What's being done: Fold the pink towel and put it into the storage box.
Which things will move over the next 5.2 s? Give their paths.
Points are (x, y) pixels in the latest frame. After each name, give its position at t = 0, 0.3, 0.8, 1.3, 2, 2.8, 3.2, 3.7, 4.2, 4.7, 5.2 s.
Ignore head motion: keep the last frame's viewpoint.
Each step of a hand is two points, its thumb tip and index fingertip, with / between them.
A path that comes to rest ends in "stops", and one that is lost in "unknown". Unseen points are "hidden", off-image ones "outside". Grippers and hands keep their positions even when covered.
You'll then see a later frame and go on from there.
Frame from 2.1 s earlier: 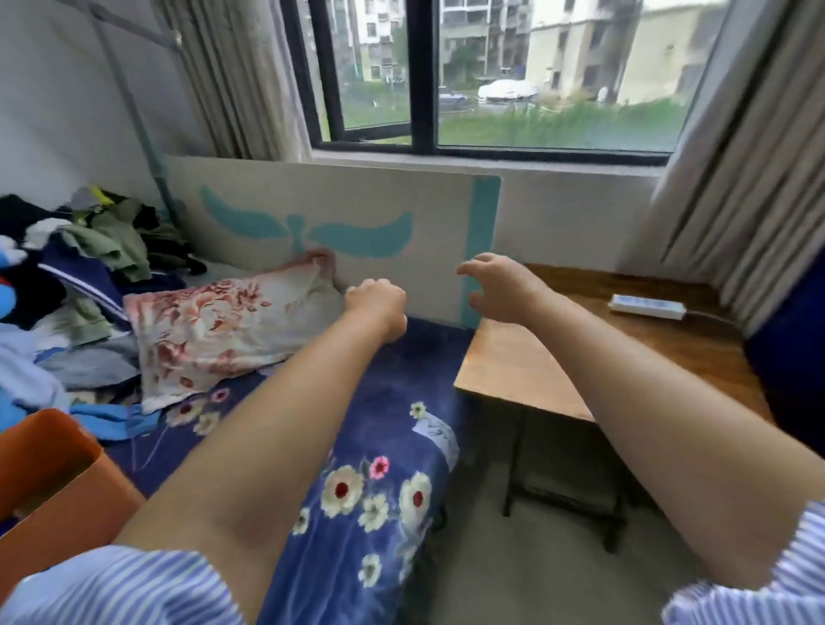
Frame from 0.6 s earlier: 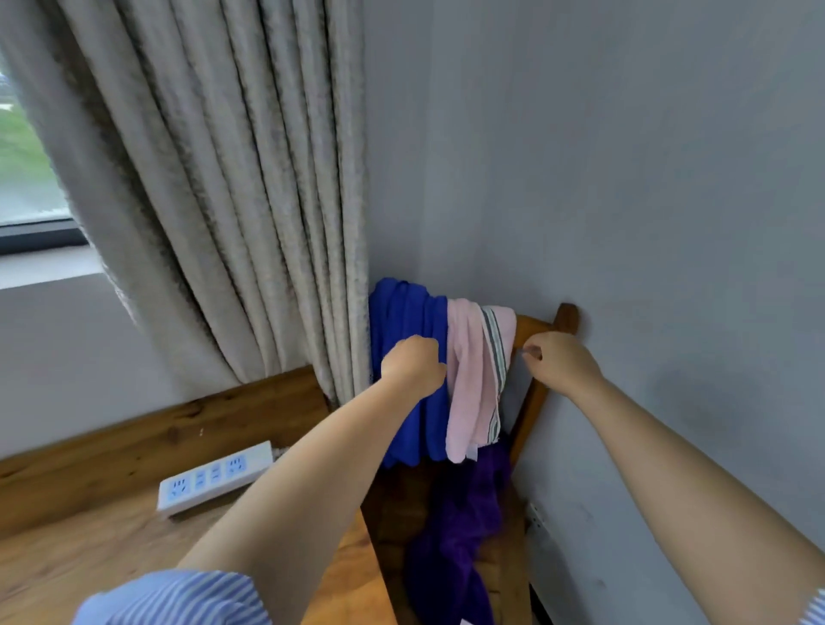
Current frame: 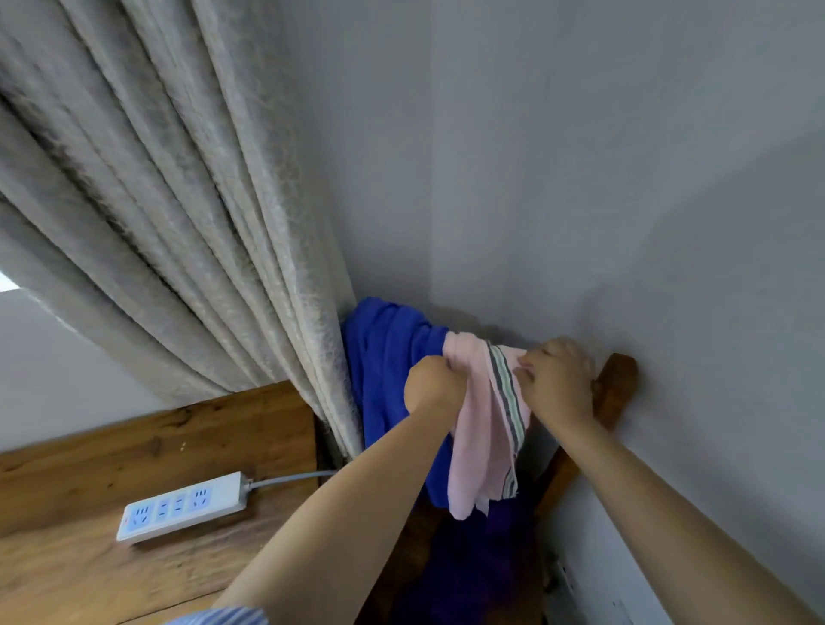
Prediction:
pink towel with striped edges: (487, 412) (490, 412) (505, 429) outside outside outside outside outside outside outside outside
left hand: (449, 368)/(457, 390) (454, 362)/(451, 380) (468, 361)/(465, 377) outside outside outside outside outside outside outside outside
right hand: (522, 363)/(525, 359) (522, 363)/(522, 364) (561, 363)/(562, 368) outside outside outside outside outside outside outside outside

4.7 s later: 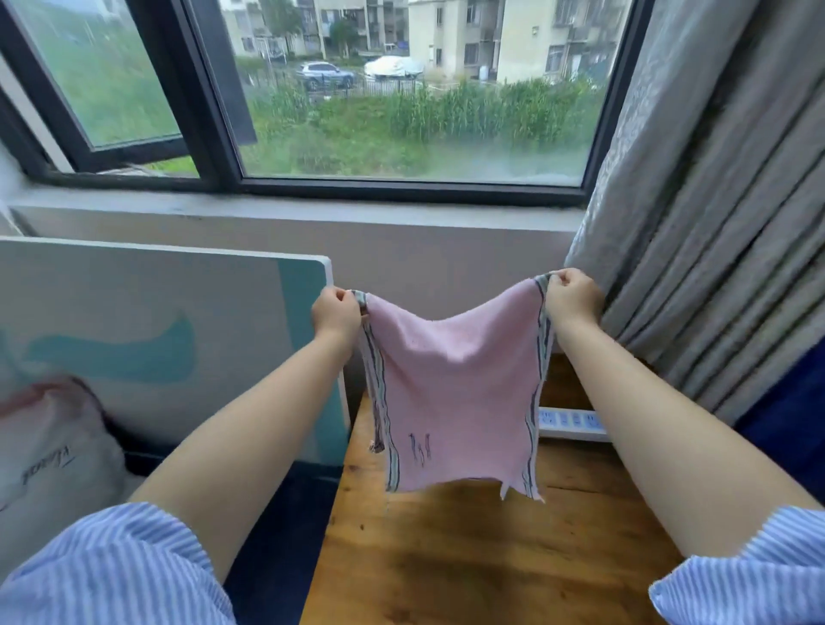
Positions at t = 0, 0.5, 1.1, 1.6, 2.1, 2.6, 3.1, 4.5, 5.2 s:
pink towel with striped edges: (455, 397) (452, 369) (452, 526) (461, 573) (463, 574) (464, 570) (464, 554) (466, 558) (453, 458)
left hand: (342, 295)/(352, 302) (347, 362)/(340, 374) outside (367, 624)/outside (369, 484)/(373, 477) (363, 490)/(358, 491) (378, 459)/(371, 471) (374, 458)/(372, 455) (299, 374)/(298, 376)
right hand: (564, 274)/(550, 280) (549, 346)/(540, 347) (596, 605)/(592, 620) (581, 612)/outside (509, 464)/(496, 453) (510, 458)/(503, 466) (525, 456)/(523, 469) (544, 454)/(539, 447) (660, 435)/(648, 418)

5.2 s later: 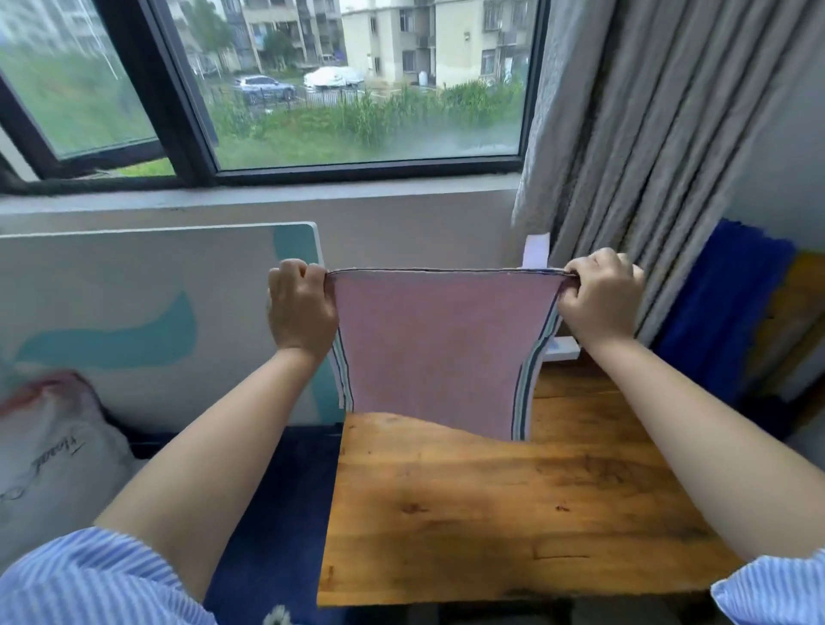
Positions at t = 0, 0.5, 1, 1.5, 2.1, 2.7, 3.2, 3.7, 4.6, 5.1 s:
pink towel with striped edges: (441, 348) (446, 390) (441, 386) (424, 327) (431, 461) stops
left hand: (319, 281)/(316, 287) (318, 313)/(319, 311) (327, 314)/(331, 316) (326, 330)/(325, 333) (336, 550)/(348, 547) (344, 525)/(342, 531) (386, 436)/(388, 426) (404, 432)/(391, 417) (375, 406)/(368, 393) (427, 495)/(420, 467)
right hand: (579, 285)/(572, 281) (575, 295)/(564, 293) (542, 282)/(532, 283) (526, 325)/(519, 322) (587, 576)/(557, 552) (543, 519)/(542, 517) (465, 420)/(457, 412) (457, 402)/(456, 388) (461, 393)/(461, 378) (465, 472)/(459, 461)

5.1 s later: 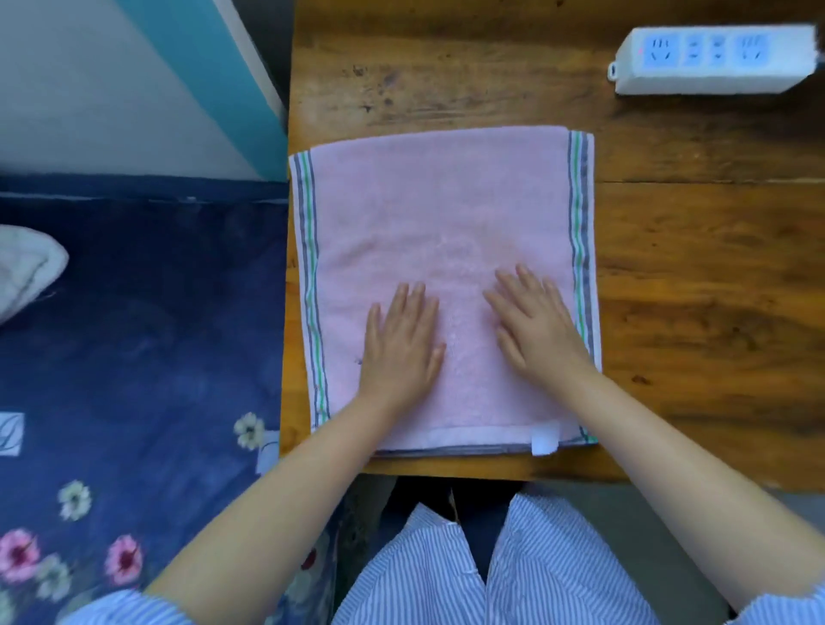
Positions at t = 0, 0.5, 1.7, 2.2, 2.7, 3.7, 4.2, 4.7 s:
pink towel with striped edges: (446, 290) (446, 290) (447, 299) (446, 295) (451, 376) (443, 309) stops
left hand: (436, 343)/(428, 295) (382, 429)/(370, 382) (370, 465)/(376, 448) (328, 451)/(346, 439) (354, 492)/(335, 493) (276, 259)/(266, 240) (292, 254)/(285, 253) (394, 292)/(377, 251)
right hand: (505, 324)/(497, 298) (556, 446)/(548, 428) (564, 457)/(546, 438) (597, 439)/(575, 423) (604, 475)/(615, 494) (575, 217)/(573, 205) (564, 209)/(569, 200) (430, 286)/(420, 251)

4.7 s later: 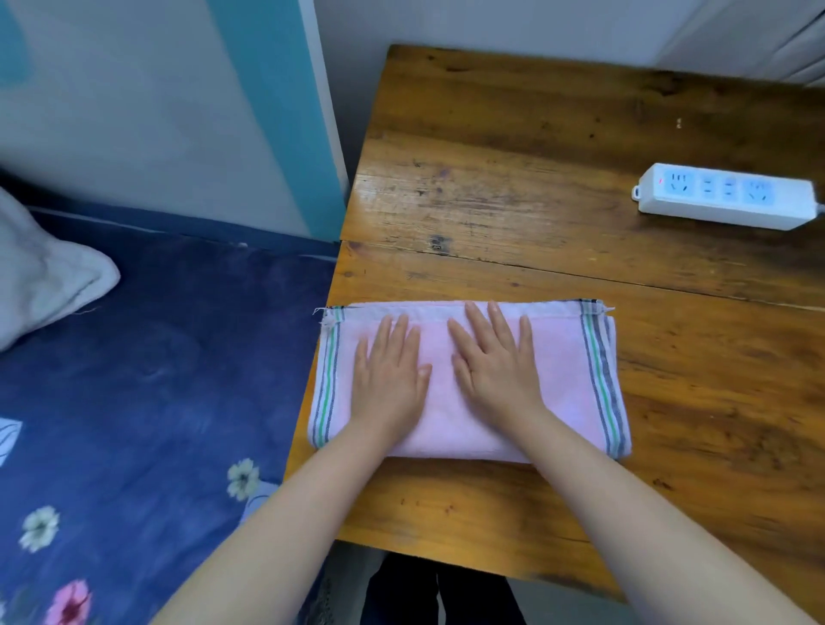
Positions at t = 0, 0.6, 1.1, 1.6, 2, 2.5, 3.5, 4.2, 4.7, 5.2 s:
pink towel with striped edges: (464, 380) (464, 380) (461, 381) (465, 375) (471, 372) (471, 372) (511, 393) (524, 387) (456, 386) (439, 391)
left hand: (421, 355)/(410, 314) (326, 315)/(296, 297) (324, 311)/(334, 309) (330, 302)/(331, 307) (400, 405)/(398, 368) (391, 402)/(371, 351) (589, 322)/(587, 303) (564, 271)/(573, 268) (365, 312)/(380, 318) (328, 336)/(360, 323)
right hand: (456, 354)/(450, 321) (515, 313)/(509, 306) (530, 317)/(516, 315) (533, 298)/(523, 294) (454, 395)/(448, 361) (579, 422)/(590, 379) (620, 433)/(641, 402) (649, 406)/(656, 399) (410, 494)/(410, 483) (443, 486)/(430, 460)

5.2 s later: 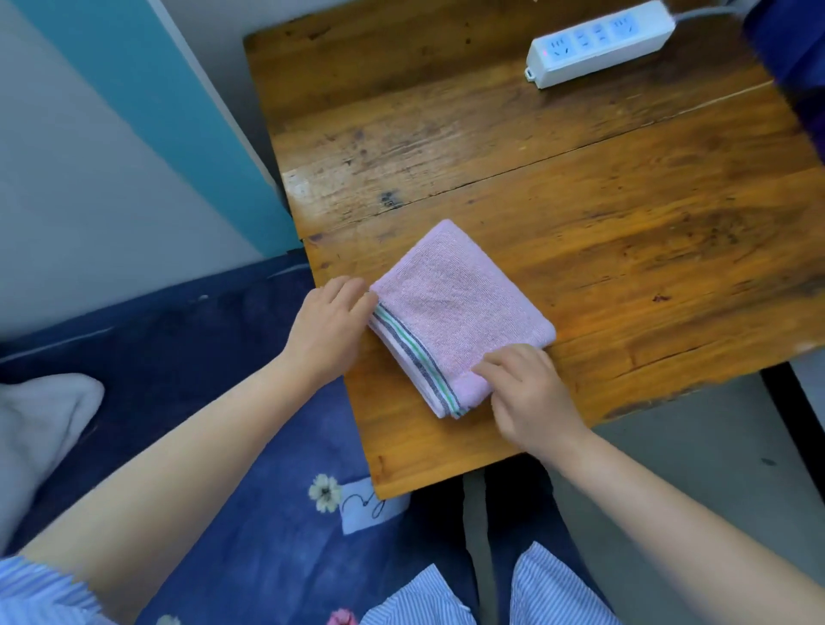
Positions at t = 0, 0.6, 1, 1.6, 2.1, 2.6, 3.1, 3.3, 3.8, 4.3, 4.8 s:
pink towel with striped edges: (458, 316) (442, 316) (448, 313) (449, 311) (425, 541) outside hidden hidden hidden outside outside
left hand: (339, 324)/(360, 299) (447, 364)/(409, 345) (496, 385)/(473, 353) (467, 379)/(463, 361) outside/(395, 587) outside unknown
right hand: (503, 382)/(480, 373) (462, 299)/(441, 268) (524, 336)/(529, 339) (541, 331)/(533, 334) (515, 485)/(456, 491) outside unknown

